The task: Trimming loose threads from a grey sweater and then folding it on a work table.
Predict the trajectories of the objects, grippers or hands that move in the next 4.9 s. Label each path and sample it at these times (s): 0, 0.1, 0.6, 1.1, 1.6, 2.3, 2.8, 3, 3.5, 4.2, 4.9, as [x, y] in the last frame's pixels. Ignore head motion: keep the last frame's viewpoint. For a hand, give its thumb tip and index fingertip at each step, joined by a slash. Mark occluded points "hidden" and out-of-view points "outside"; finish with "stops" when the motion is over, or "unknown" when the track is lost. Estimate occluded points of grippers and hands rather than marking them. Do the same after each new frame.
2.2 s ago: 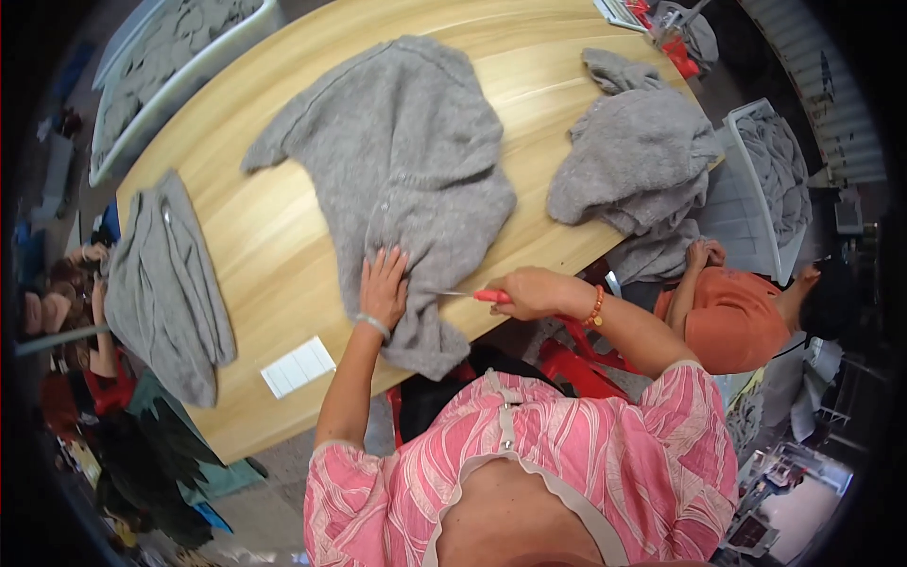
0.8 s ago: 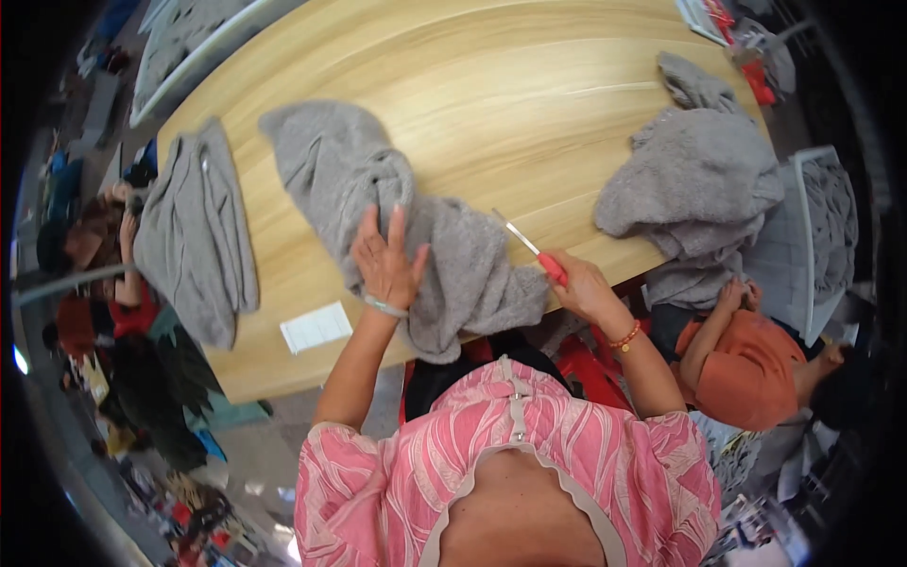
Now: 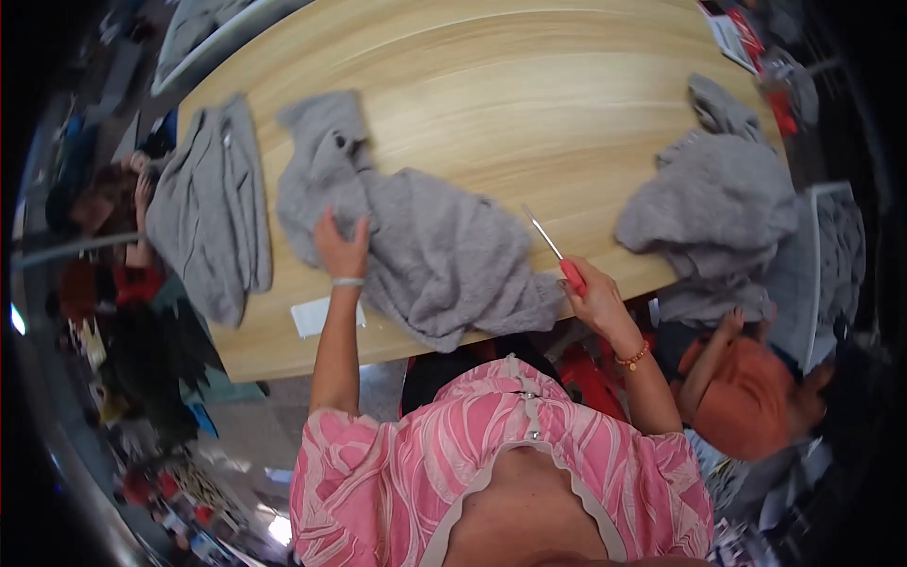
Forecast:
grey knit sweater: [404, 241] [396, 244] [402, 241] [449, 207] [466, 212] [421, 238] [409, 237] [421, 237] [432, 233] [413, 291] [407, 282]
red-handled tool with metal nozzle: [570, 272] [545, 268] [515, 261] [532, 268] [580, 276] [498, 270] [485, 233] [476, 267] [523, 292] [535, 334] [484, 332]
left hand: [365, 220]/[330, 206] [366, 224]/[328, 205] [399, 236]/[407, 221] [446, 220]/[447, 210] [482, 164]/[454, 136] [424, 194]/[427, 195] [415, 209]/[428, 197] [414, 198]/[420, 193] [419, 188]/[421, 172] [414, 335]/[385, 317] [377, 389]/[375, 388]
right hand: [570, 281]/[572, 257] [542, 278]/[542, 250] [513, 273]/[512, 244] [535, 287]/[540, 285] [584, 295]/[584, 280] [510, 290]/[515, 289] [491, 253]/[500, 252] [498, 278]/[505, 277] [535, 316]/[534, 307] [535, 344]/[532, 320] [498, 347]/[480, 321]

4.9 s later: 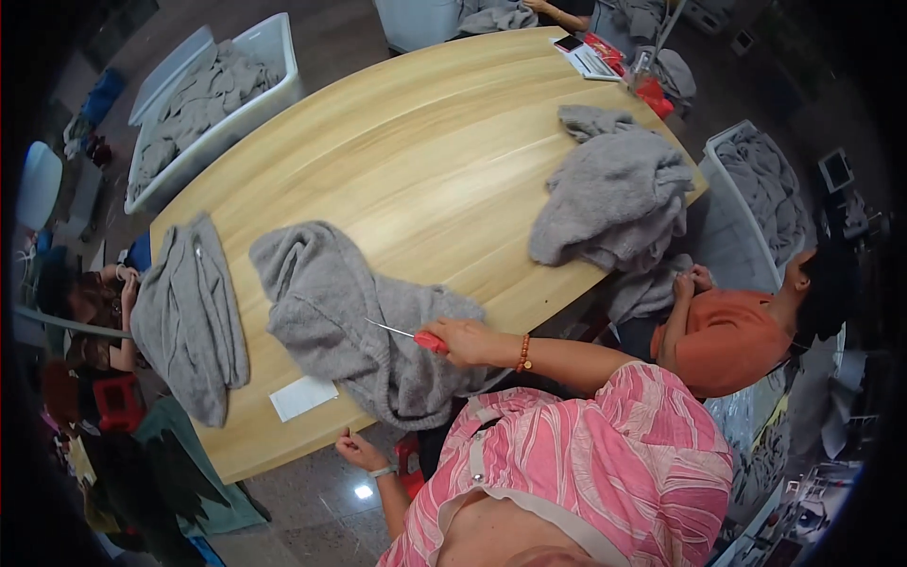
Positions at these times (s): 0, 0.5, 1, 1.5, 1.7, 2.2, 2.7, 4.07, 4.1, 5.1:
red-handled tool with metal nozzle: [428, 340] [490, 349] [459, 370] [459, 366] [455, 365] [428, 383] [431, 362] [446, 355] [446, 354] [456, 370]
left hand: [350, 433]/[348, 433] [328, 418]/[339, 411] [317, 459]/[328, 454] [318, 455]/[333, 451] [333, 432]/[348, 428] [410, 372]/[418, 344] [414, 349]/[422, 323] [407, 351]/[422, 321] [408, 351]/[423, 322] [410, 369]/[421, 352]
right hand: [444, 352]/[423, 332] [486, 364]/[477, 343] [460, 380]/[447, 359] [457, 375]/[447, 359] [444, 369]/[435, 357] [426, 377]/[410, 356] [429, 359]/[419, 337] [440, 352]/[433, 335] [440, 353]/[434, 336] [433, 372]/[427, 360]

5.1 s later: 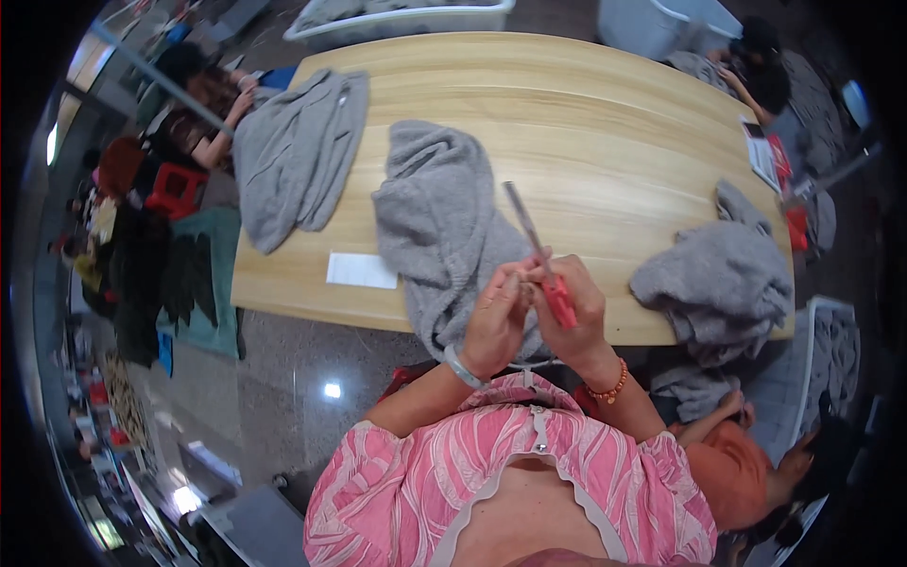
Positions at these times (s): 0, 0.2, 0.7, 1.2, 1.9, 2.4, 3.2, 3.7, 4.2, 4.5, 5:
red-handled tool with metal nozzle: [556, 295] [549, 277] [580, 254] [560, 265] [546, 277] [598, 258] [591, 303] [535, 316] [463, 347] [468, 345] [486, 333]
left hand: [511, 276]/[528, 267] [514, 263]/[531, 247] [550, 245]/[564, 228] [532, 256]/[543, 248] [520, 262]/[531, 258] [527, 285]/[545, 277] [530, 332]/[552, 317] [484, 366]/[501, 359] [440, 399]/[445, 394] [444, 395]/[449, 390] [458, 380]/[466, 373]
right hand: [532, 287]/[538, 270] [537, 269]/[546, 252] [575, 253]/[584, 243] [551, 260]/[561, 250] [533, 269]/[546, 259] [580, 261]/[590, 263] [560, 316]/[560, 307] [513, 337]/[504, 334] [453, 371]/[447, 368] [456, 369]/[451, 368] [473, 357]/[466, 355]

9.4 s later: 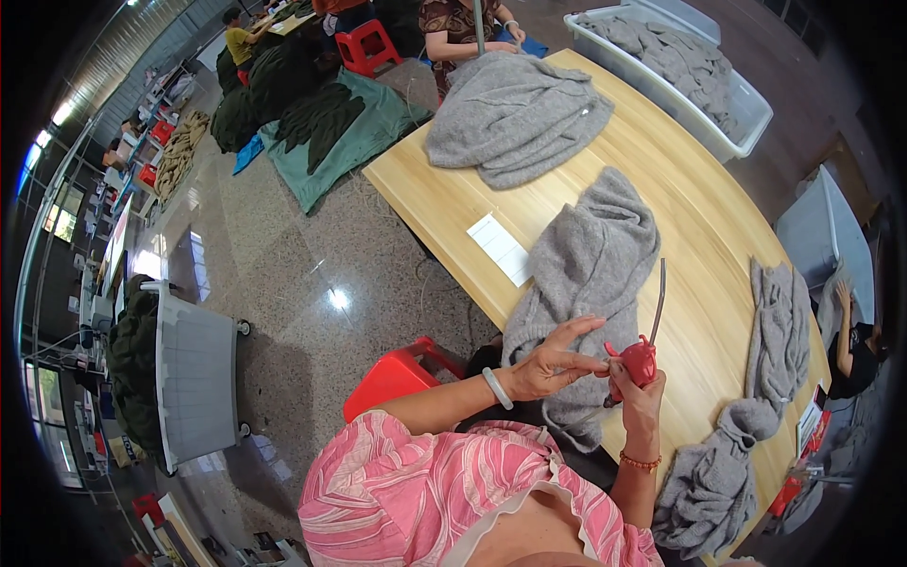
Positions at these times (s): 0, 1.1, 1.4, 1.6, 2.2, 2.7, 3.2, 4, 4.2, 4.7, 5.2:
red-handled tool with metal nozzle: [639, 361] [656, 344] [639, 340] [617, 334] [610, 305] [613, 315] [601, 314] [612, 290] [603, 281] [598, 265] [584, 415]
red plastic stool: [393, 383] [393, 383] [393, 383] [393, 383] [393, 383] [400, 409] [396, 399] [418, 343] [413, 336] [440, 372] [469, 408]
left hand: [583, 375]/[604, 370] [607, 358]/[625, 357] [597, 360]/[614, 357] [587, 376]/[604, 369] [454, 357]/[448, 357] [443, 416]/[415, 426] [426, 396]/[396, 402] [415, 361]/[391, 370] [399, 370]/[383, 365] [383, 326]/[383, 325] [408, 286]/[409, 289]
right hand: [614, 363]/[610, 362] [636, 349]/[629, 351] [616, 345]/[614, 351] [599, 344]/[595, 351] [601, 327]/[607, 316] [606, 339]/[615, 329] [598, 338]/[603, 320] [597, 313]/[610, 293] [596, 302]/[606, 282] [594, 286]/[599, 271] [580, 402]/[593, 407]

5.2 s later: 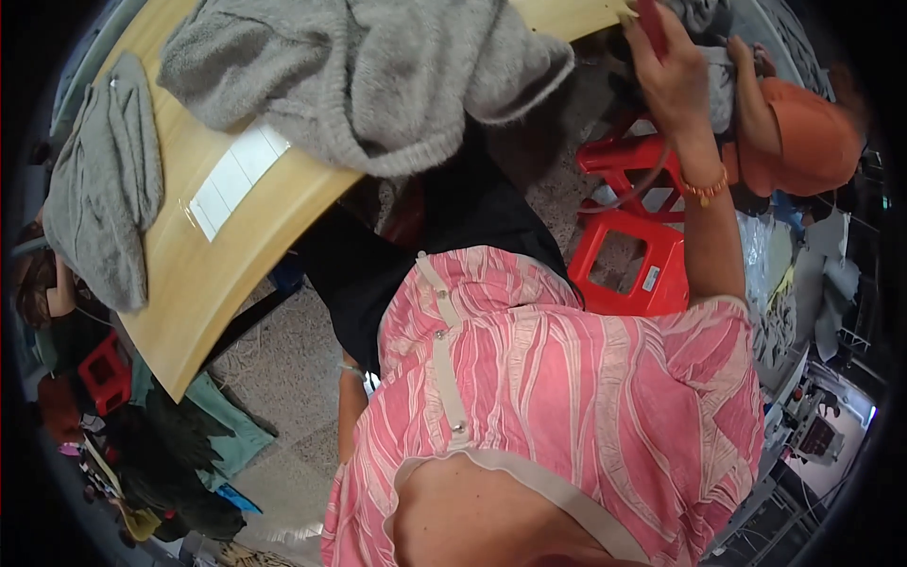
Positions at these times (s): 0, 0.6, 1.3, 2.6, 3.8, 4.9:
grey knit sweater: [361, 71] [361, 71] [263, 33] [261, 55] [287, 117] outside
red-handled tool with metal nozzle: [649, 23] [581, 184] [612, 170] hidden hidden hidden
left hand: [350, 329]/[355, 327] [488, 199]/[542, 157] [377, 31]/[366, 12] [416, 81]/[424, 43] [252, 264]/[238, 237] unknown
right hand: [622, 23]/[630, 5] [583, 207]/[594, 199] [606, 205]/[616, 194] [687, 293]/[686, 293] [316, 151]/[270, 141] unknown

